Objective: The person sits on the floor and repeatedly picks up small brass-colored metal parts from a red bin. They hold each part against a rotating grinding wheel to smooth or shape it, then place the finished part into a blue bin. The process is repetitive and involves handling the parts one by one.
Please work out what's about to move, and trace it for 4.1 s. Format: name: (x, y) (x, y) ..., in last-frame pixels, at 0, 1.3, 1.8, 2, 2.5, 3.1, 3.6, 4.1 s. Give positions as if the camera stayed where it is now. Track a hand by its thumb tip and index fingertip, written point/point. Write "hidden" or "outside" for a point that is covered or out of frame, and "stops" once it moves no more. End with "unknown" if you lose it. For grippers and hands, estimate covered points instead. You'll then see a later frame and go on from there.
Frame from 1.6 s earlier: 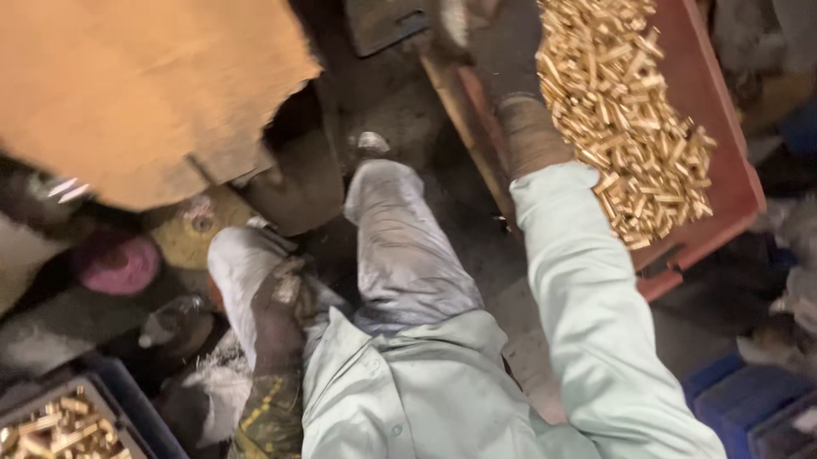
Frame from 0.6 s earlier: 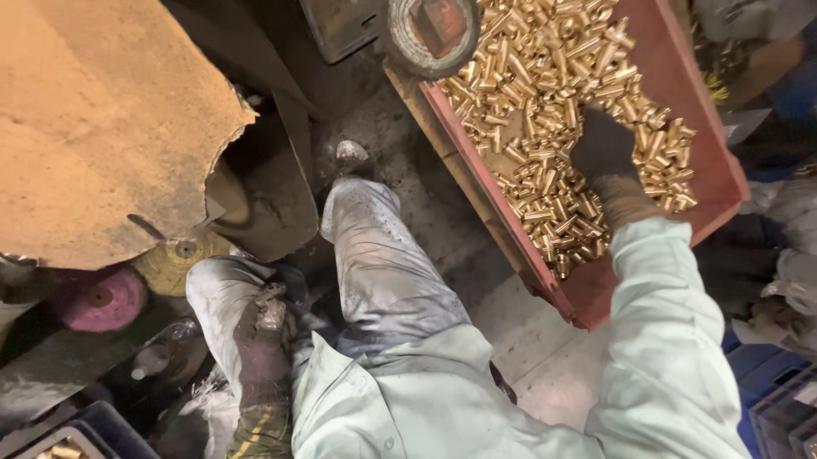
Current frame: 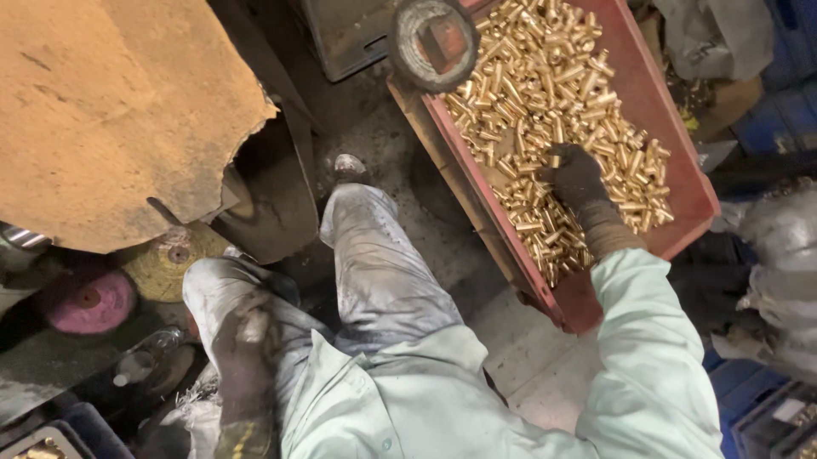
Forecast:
small brass tee fitting: (555, 161) (321, 298) (292, 243) (295, 235) (298, 309) (286, 327) (297, 314) (302, 302)
left hand: (263, 318)/(267, 302) (269, 323)/(283, 307) (272, 246)/(273, 240) (272, 243)/(281, 235) (274, 330)/(249, 297) (285, 340)/(273, 311) (208, 337)/(202, 320) (228, 329)/(213, 321)
right hand: (542, 173)/(554, 152) (322, 306)/(305, 283) (296, 252)/(289, 232) (293, 245)/(282, 224) (289, 320)/(272, 296) (285, 329)/(276, 318) (297, 315)/(287, 299) (301, 304)/(289, 284)

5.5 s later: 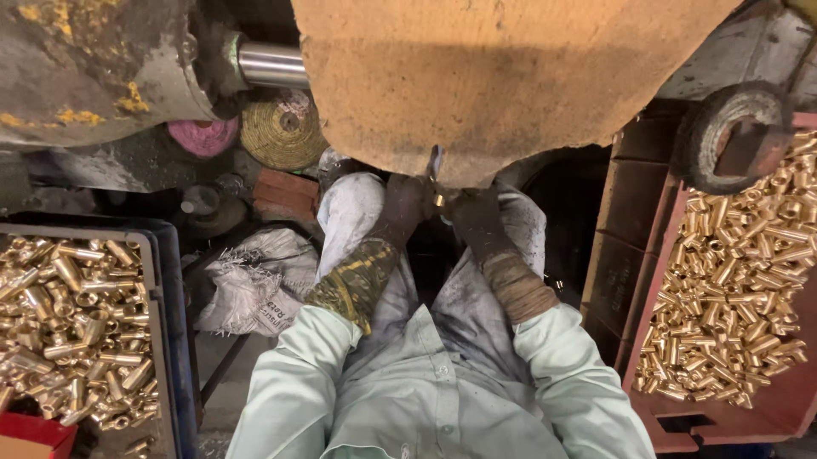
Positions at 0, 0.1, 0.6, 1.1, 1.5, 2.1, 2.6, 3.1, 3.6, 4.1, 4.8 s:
small brass tee fitting: (438, 198) (437, 196) (454, 189) (444, 207) (443, 202) (439, 201) (442, 203) (452, 189) (443, 206) (443, 301) (459, 256)
reddish-brown polishing compound block: (753, 149) (753, 149) (753, 149) (753, 149) (753, 149) (753, 149) (753, 149) (753, 149) (753, 149) (753, 149) (475, 206)
left hand: (425, 169)/(430, 178) (424, 168)/(429, 177) (426, 184)/(427, 186) (424, 174)/(433, 189) (423, 182)/(429, 193) (426, 184)/(436, 195) (435, 188)/(433, 193) (432, 187)/(434, 194) (427, 182)/(437, 193) (429, 306)/(430, 309) (436, 258)/(447, 257)
right hand: (442, 199)/(447, 208) (454, 213)/(459, 211) (455, 198)/(455, 186) (445, 194)/(443, 191) (437, 224)/(439, 216) (456, 207)/(459, 203) (454, 219)/(456, 209) (445, 212)/(446, 200) (452, 212)/(454, 216) (587, 248)/(595, 210) (468, 232)/(474, 213)

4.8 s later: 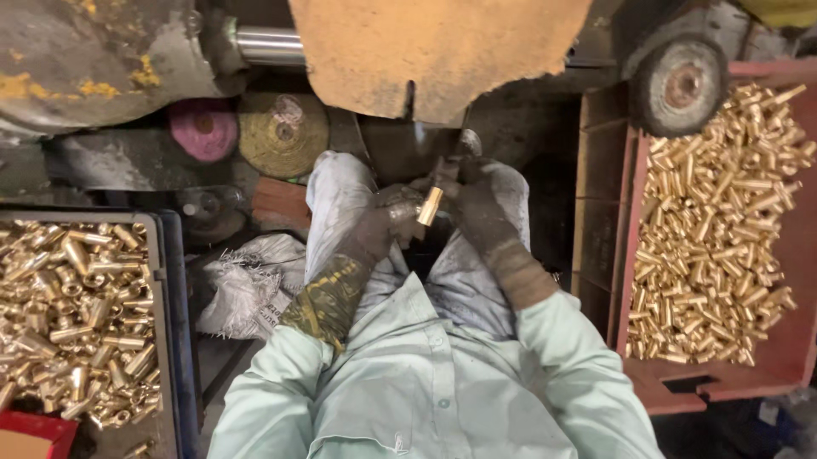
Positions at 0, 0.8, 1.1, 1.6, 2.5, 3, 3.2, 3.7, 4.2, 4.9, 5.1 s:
small brass tee fitting: (429, 205) (428, 234) (425, 228) (437, 229) (422, 164) (416, 161) (414, 154) (412, 159) (433, 178) (426, 171) (423, 167)
reddish-brown polishing compound block: (446, 172) (543, 132) (686, 77) (684, 91) stops
left hand: (408, 207)/(419, 208) (404, 242)/(423, 224) (407, 237)/(415, 212) (416, 215)/(420, 202) (409, 154)/(414, 154) (404, 149)/(405, 140) (403, 139)/(405, 133) (416, 186)/(411, 149) (407, 165)/(419, 175) (413, 153)/(424, 168) (413, 150)/(426, 165)
right hand: (437, 184)/(441, 167) (534, 133)/(555, 107) (660, 86)/(708, 52) (458, 225)/(447, 210) (445, 187)/(445, 183) (429, 179)/(429, 182) (432, 167)/(423, 169) (430, 157)/(418, 159) (440, 189)/(433, 175) (439, 165)/(432, 170) (435, 168)/(428, 166)

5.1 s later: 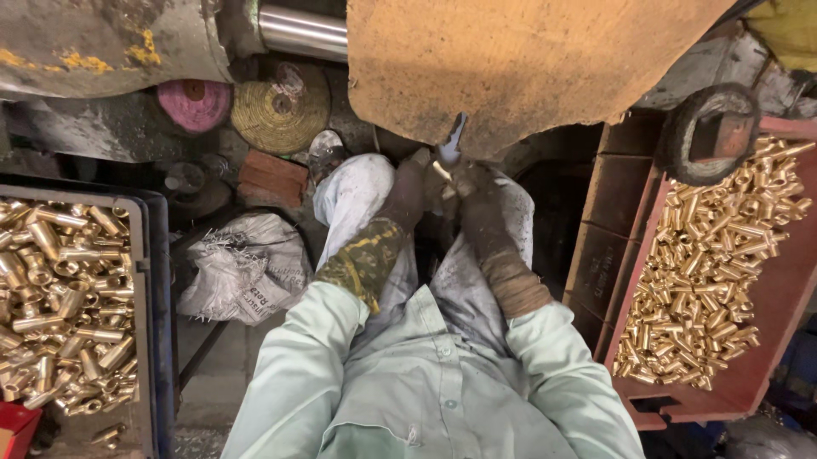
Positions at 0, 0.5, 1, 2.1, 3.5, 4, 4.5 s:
small brass tee fitting: (442, 171) (444, 167) (474, 263) (432, 158) (432, 159) (459, 257) (446, 182)
left hand: (432, 149)/(444, 168) (427, 148)/(447, 169) (438, 256)/(428, 234) (430, 179)/(429, 160) (432, 165)/(428, 156) (431, 258)/(428, 238) (433, 166)/(428, 156)
right hand: (457, 177)/(449, 173) (459, 188)/(456, 174) (458, 289)/(467, 232) (428, 171)/(429, 170) (426, 169)/(426, 173) (463, 265)/(446, 239) (449, 186)/(461, 148)

